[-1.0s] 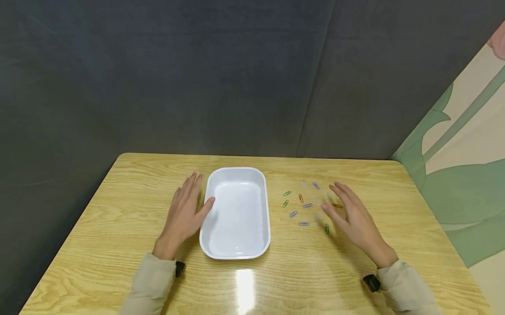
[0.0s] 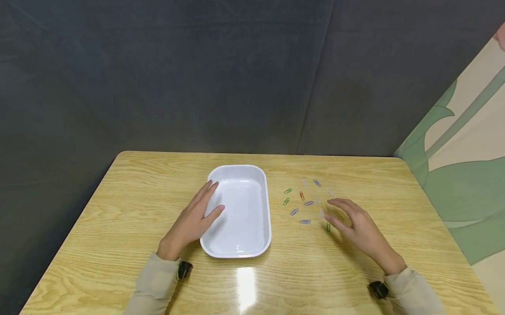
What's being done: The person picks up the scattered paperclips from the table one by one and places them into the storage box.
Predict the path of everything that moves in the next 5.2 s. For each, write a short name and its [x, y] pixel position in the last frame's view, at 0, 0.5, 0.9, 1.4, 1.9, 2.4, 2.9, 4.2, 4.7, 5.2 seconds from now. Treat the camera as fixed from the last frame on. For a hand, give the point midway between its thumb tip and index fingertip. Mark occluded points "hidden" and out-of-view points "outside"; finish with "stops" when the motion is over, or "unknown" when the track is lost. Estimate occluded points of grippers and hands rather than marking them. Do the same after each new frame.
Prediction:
right hand: [333, 210] [335, 214] [336, 217] [334, 221] [334, 225] [333, 227] [333, 227] [338, 233] [337, 232] [337, 229]

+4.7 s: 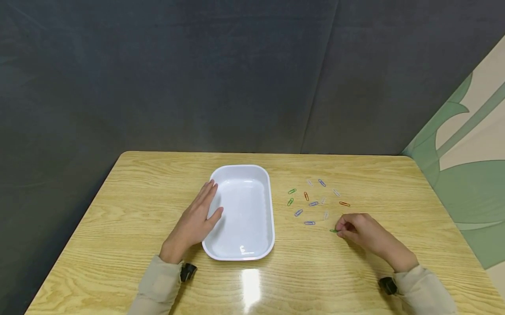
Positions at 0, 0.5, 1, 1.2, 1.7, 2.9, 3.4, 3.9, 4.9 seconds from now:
green paperclip: [335, 231] [334, 229] [330, 222] [326, 219] [315, 214] [279, 205] [261, 207] [248, 207] [241, 207]
right hand: [343, 234] [342, 230] [339, 225] [336, 223] [325, 217] [289, 208] [270, 209] [257, 208] [250, 208]

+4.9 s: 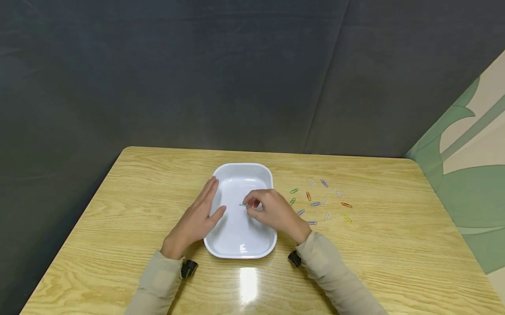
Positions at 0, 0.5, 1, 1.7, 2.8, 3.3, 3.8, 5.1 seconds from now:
green paperclip: [244, 205] [240, 209] [241, 212] [242, 216] stops
right hand: [252, 207] [249, 210] [250, 212] [249, 214] [265, 208] [277, 208] [291, 211] [324, 213]

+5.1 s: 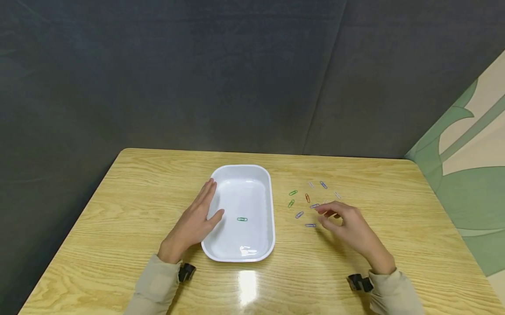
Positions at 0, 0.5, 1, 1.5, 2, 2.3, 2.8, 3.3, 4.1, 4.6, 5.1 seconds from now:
blue paperclip: [310, 225] [310, 225] [310, 226] [310, 231] [311, 232] [311, 233] [312, 233] [312, 230] [312, 225] [308, 225] [300, 221]
right hand: [323, 216] [319, 221] [315, 228] [316, 234] [317, 234] [318, 236] [317, 235] [319, 231] [317, 227] [313, 226] [305, 224]

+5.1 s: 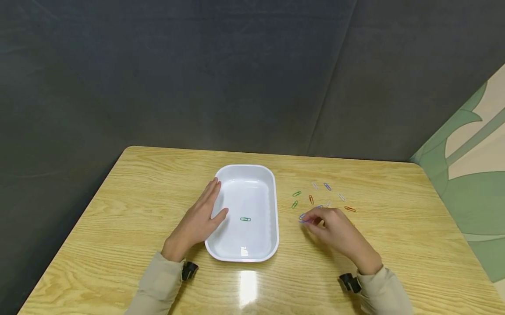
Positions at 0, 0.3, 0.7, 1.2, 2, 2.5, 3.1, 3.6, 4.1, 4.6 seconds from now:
blue paperclip: [304, 222] [301, 217] [298, 210] [283, 203] [263, 200] [253, 201] [245, 205] [244, 208] [246, 213] [246, 212]
right hand: [309, 225] [307, 221] [303, 213] [290, 205] [269, 202] [259, 203] [251, 206] [249, 209] [251, 212] [253, 212]

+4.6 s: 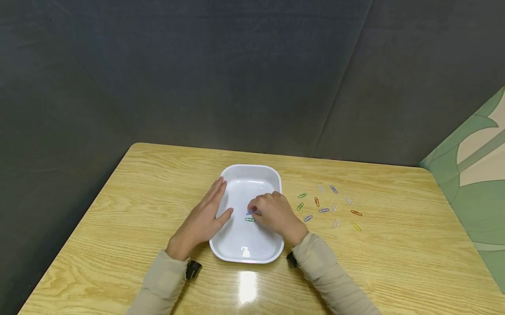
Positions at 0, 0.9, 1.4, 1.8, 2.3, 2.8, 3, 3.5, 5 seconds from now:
right hand: [257, 213] [256, 210] [267, 207] [278, 206] [292, 204] [300, 209] [302, 211] [309, 217] [315, 223]

